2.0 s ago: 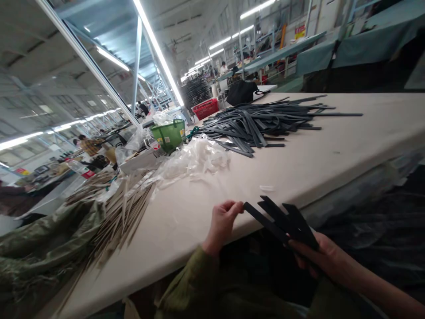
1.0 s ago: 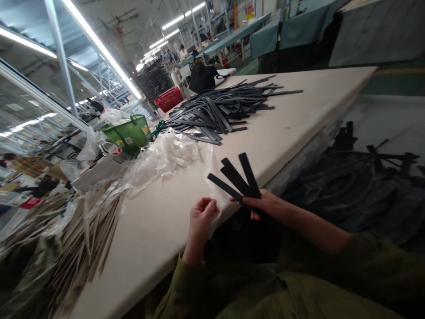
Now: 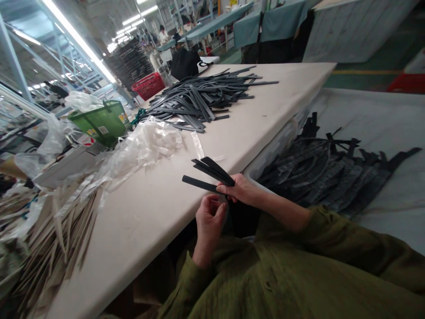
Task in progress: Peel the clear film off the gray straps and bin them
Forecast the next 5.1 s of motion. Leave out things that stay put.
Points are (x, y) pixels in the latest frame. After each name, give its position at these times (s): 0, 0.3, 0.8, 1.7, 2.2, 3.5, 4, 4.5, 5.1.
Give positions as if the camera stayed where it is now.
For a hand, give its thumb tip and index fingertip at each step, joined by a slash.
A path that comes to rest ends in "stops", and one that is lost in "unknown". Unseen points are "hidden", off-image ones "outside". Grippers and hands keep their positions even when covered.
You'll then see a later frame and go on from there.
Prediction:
bunch of dark gray straps: (219, 174) (217, 177) (244, 164) (300, 221) (300, 232) (275, 222) (257, 211) (268, 216) (270, 221)
dark gray strap: (214, 188) (212, 189) (230, 181) (270, 216) (273, 221) (251, 220) (230, 204) (248, 215) (247, 216)
clear plastic film sleeve: (202, 155) (203, 164) (218, 169) (218, 166) (221, 170) (192, 187) (160, 193) (195, 178) (198, 184)
left hand: (225, 204)/(219, 200) (236, 215)/(234, 214) (224, 202)/(225, 206) (223, 193)/(226, 195) (239, 200)/(239, 200) (245, 215)/(248, 214) (218, 194)/(220, 193) (247, 212)/(251, 215) (241, 209)/(245, 210)
right hand: (216, 190)/(219, 194) (216, 189)/(217, 192) (231, 182)/(231, 184) (279, 221)/(276, 224) (289, 230)/(282, 230) (262, 228)/(275, 241) (246, 218)/(255, 231) (259, 224)/(271, 239) (257, 223)/(266, 236)

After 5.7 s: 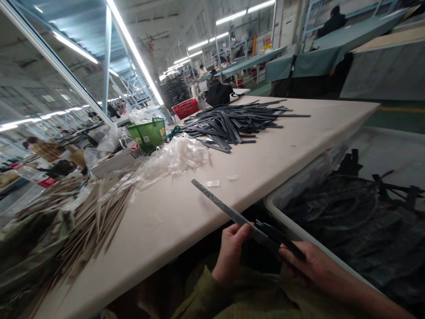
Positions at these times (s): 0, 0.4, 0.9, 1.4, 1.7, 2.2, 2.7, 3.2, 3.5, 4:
bunch of dark gray straps: (287, 244) (305, 269) (313, 278) (302, 275) (311, 279) (349, 239) (309, 305) (362, 260) (327, 220) (377, 210)
dark gray strap: (256, 233) (261, 244) (257, 245) (255, 242) (249, 236) (256, 240) (253, 231) (265, 275) (264, 294) (302, 268)
clear plastic film sleeve: (207, 192) (216, 209) (216, 211) (220, 215) (219, 212) (219, 207) (225, 208) (255, 263) (260, 292) (297, 275)
left hand: (249, 225)/(254, 227) (274, 253)/(277, 257) (281, 260)/(281, 259) (280, 258)/(282, 260) (267, 245)/(270, 248) (262, 238)/(265, 242) (268, 239)/(272, 244) (202, 190)/(207, 187) (258, 216)/(262, 215) (291, 259)/(295, 263)
right hand: (276, 248)/(288, 269) (288, 270)/(297, 284) (295, 273)/(307, 289) (294, 275)/(300, 285) (296, 276)/(310, 293) (309, 247)/(295, 242) (292, 275)/(280, 265) (327, 280)/(325, 284) (305, 242)/(297, 246) (339, 218)/(317, 217)

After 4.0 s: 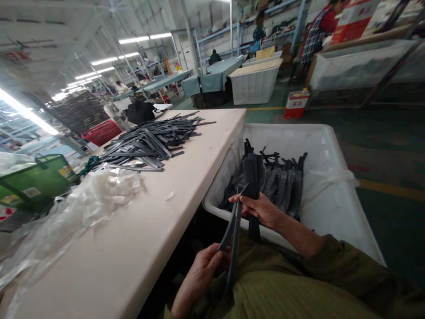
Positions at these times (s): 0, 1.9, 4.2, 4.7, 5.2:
bunch of dark gray straps: (253, 182) (281, 235) hidden hidden (204, 205)
dark gray strap: (232, 253) (243, 193) hidden hidden hidden
clear plastic film sleeve: (231, 261) (236, 197) hidden hidden hidden
clear plastic film sleeve: hidden hidden hidden (5, 299) (36, 217)
left hand: (225, 249)/(232, 248) (219, 257)/(218, 248) (6, 310)/outside (19, 295)/(10, 300) (29, 215)/(38, 210)
right hand: (238, 197)/(231, 202) (246, 191)/(247, 191) unknown

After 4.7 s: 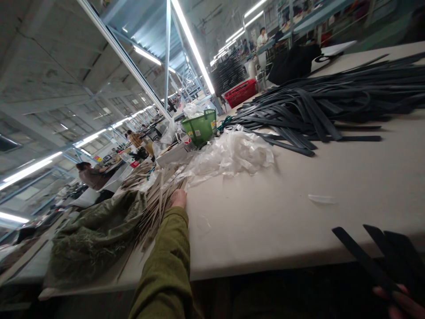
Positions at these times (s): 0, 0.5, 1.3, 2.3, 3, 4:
dark gray strap: hidden (392, 278) (403, 274) outside outside outside
clear plastic film sleeve: (185, 186) (207, 156) (352, 238) (329, 229) (314, 233) (291, 242)
left hand: (188, 189)/(185, 188) (206, 152)/(209, 151) (377, 310)/(368, 309) (347, 264)/(338, 265) (375, 304)/(363, 301) outside

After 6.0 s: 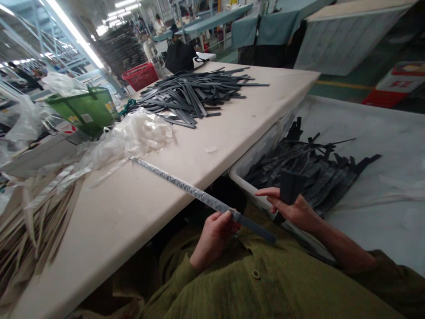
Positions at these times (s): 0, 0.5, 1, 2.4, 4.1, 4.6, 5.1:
bunch of dark gray straps: (290, 189) (257, 246) hidden (393, 150) hidden (209, 186) (232, 168)
dark gray strap: (207, 199) (211, 199) (229, 236) (281, 196) hidden hidden hidden
clear plastic film sleeve: (183, 185) (189, 184) (220, 229) (272, 211) hidden hidden hidden
left hand: (232, 211)/(234, 212) (230, 212)/(236, 209) (172, 169)/(177, 167) (254, 215)/(252, 206) (216, 204)/(211, 191) (216, 183)/(222, 188) (208, 155)/(205, 162)
right hand: (263, 201)/(254, 199) (247, 227)/(237, 221) unknown

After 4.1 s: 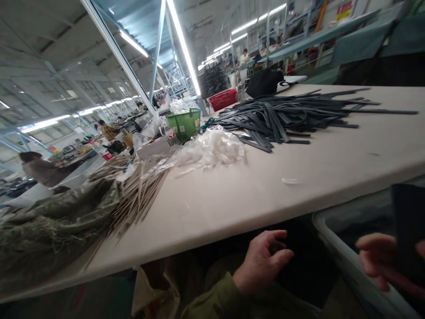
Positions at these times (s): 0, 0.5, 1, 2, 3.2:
bunch of dark gray straps: hidden (290, 227) (325, 218) (319, 218) (315, 252)
clear plastic film sleeve: hidden hidden hidden (244, 174) (261, 189)
left hand: (292, 253)/(284, 232) (306, 229)/(308, 238) (290, 189)/(281, 195) (250, 196)/(247, 198) (296, 236)/(293, 238)

